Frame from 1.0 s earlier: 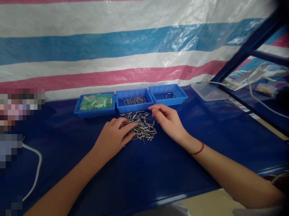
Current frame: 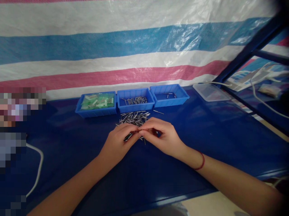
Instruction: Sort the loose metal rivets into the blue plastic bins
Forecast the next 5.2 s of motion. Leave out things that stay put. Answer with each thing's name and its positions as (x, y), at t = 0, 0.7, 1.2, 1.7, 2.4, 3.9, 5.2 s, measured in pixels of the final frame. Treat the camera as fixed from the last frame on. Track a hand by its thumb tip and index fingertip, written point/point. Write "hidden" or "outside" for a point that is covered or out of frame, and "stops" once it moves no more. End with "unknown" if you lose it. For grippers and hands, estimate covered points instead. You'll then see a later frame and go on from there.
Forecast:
silver metal rivet: (138, 130) (153, 101) (162, 96) hidden hidden hidden hidden
left hand: (141, 134)/(141, 133) (136, 132)/(137, 125) (139, 139)/(138, 135) (139, 136)/(139, 134) (141, 137)/(143, 129) (147, 145)/(151, 139) (138, 132)/(139, 131)
right hand: (141, 134)/(139, 133) (156, 107)/(153, 109) (159, 106)/(153, 108) (145, 124)/(143, 128) (141, 129)/(138, 126) (168, 96)/(162, 99) (143, 131)/(142, 130)

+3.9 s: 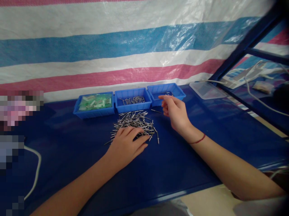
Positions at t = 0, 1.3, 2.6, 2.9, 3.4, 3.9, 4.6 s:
silver metal rivet: hidden (138, 127) (133, 128) (150, 100) hidden hidden hidden
silver metal rivet: hidden hidden (138, 158) (138, 158) (145, 154) (137, 127) (136, 125)
left hand: (145, 144)/(149, 138) (136, 131)/(137, 131) (134, 130)/(134, 128) (135, 133)/(137, 130) (141, 150)/(142, 152) (134, 130)/(134, 125) (133, 129)/(133, 126)
right hand: (164, 96)/(158, 98) (140, 130)/(139, 129) (142, 129)/(140, 129) (153, 106)/(152, 109) (157, 103)/(152, 104) (139, 133)/(138, 135) (140, 129)/(139, 130)

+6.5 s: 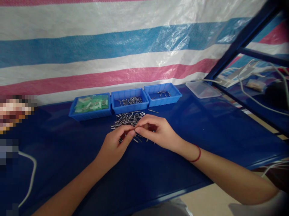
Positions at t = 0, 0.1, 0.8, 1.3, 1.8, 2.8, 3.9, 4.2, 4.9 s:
silver metal rivet: (135, 129) (134, 129) (141, 106) hidden hidden hidden hidden hidden hidden
left hand: (134, 133)/(135, 132) (134, 133)/(136, 132) (132, 133)/(133, 127) (133, 140)/(134, 139) (131, 133)/(132, 134) (130, 129)/(130, 127) (121, 137)/(123, 135) (119, 136)/(119, 138) (130, 135)/(131, 136)
right hand: (136, 131)/(138, 131) (136, 131)/(138, 131) (144, 113)/(142, 116) (153, 102)/(149, 107) (136, 135)/(134, 137) (136, 129)/(137, 129) (153, 103)/(154, 96) (144, 118)/(142, 113) (135, 135)/(133, 134)

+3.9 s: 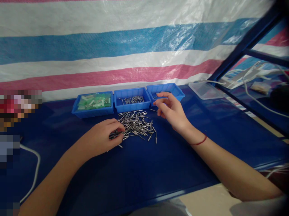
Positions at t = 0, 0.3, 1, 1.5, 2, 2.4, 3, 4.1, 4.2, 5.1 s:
silver metal rivet: hidden hidden (134, 131) (134, 131) (140, 112) hidden hidden hidden hidden hidden
silver metal rivet: hidden hidden hidden hidden hidden hidden hidden (134, 129) (133, 129) (143, 114)
left hand: (123, 135)/(124, 133) (121, 134)/(121, 136) (132, 133)/(133, 135) (134, 134)/(135, 133) (132, 131)/(131, 124) (121, 143)/(119, 142) (125, 140)/(124, 144) (132, 131)/(132, 130) (131, 131)/(131, 129) (131, 133)/(132, 125)
right hand: (155, 103)/(157, 96) (146, 117)/(144, 112) (137, 133)/(135, 133) (138, 134)/(136, 132) (144, 118)/(142, 119) (165, 94)/(160, 100) (141, 128)/(140, 133) (136, 133)/(133, 134) (136, 133)/(133, 134) (148, 113)/(149, 120)

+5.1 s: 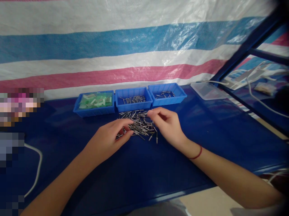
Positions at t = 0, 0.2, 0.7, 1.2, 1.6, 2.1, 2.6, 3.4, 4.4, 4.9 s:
left hand: (132, 133)/(133, 125) (125, 136)/(125, 137) (120, 142)/(121, 146) (128, 131)/(128, 133) (134, 130)/(133, 126) (134, 128)/(133, 127) (132, 129)/(133, 127) (125, 135)/(125, 133) (134, 135)/(135, 138) (137, 137)/(136, 137)
right hand: (150, 112)/(150, 120) (167, 93)/(164, 100) (153, 109)/(151, 108) (138, 133)/(136, 130) (138, 132)/(135, 133) (138, 130)/(135, 132) (140, 130)/(139, 130) (164, 97)/(162, 101) (137, 135)/(135, 131) (139, 135)/(137, 135)

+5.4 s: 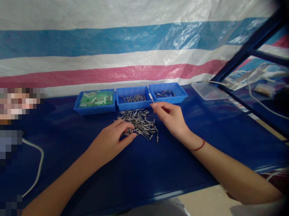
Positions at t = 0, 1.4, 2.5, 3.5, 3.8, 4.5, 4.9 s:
silver metal rivet: hidden hidden (140, 132) (158, 94) hidden hidden hidden
left hand: (135, 135)/(134, 131) (134, 133)/(134, 134) (141, 135)/(140, 135) (131, 129)/(130, 127) (129, 133)/(129, 130) (129, 131)/(129, 132) (133, 126)/(133, 127)
right hand: (154, 106)/(150, 108) (145, 126)/(141, 129) (141, 135)/(143, 136) (158, 101)/(156, 104) (167, 94)/(162, 97) (148, 113)/(146, 118) (140, 135)/(137, 129)

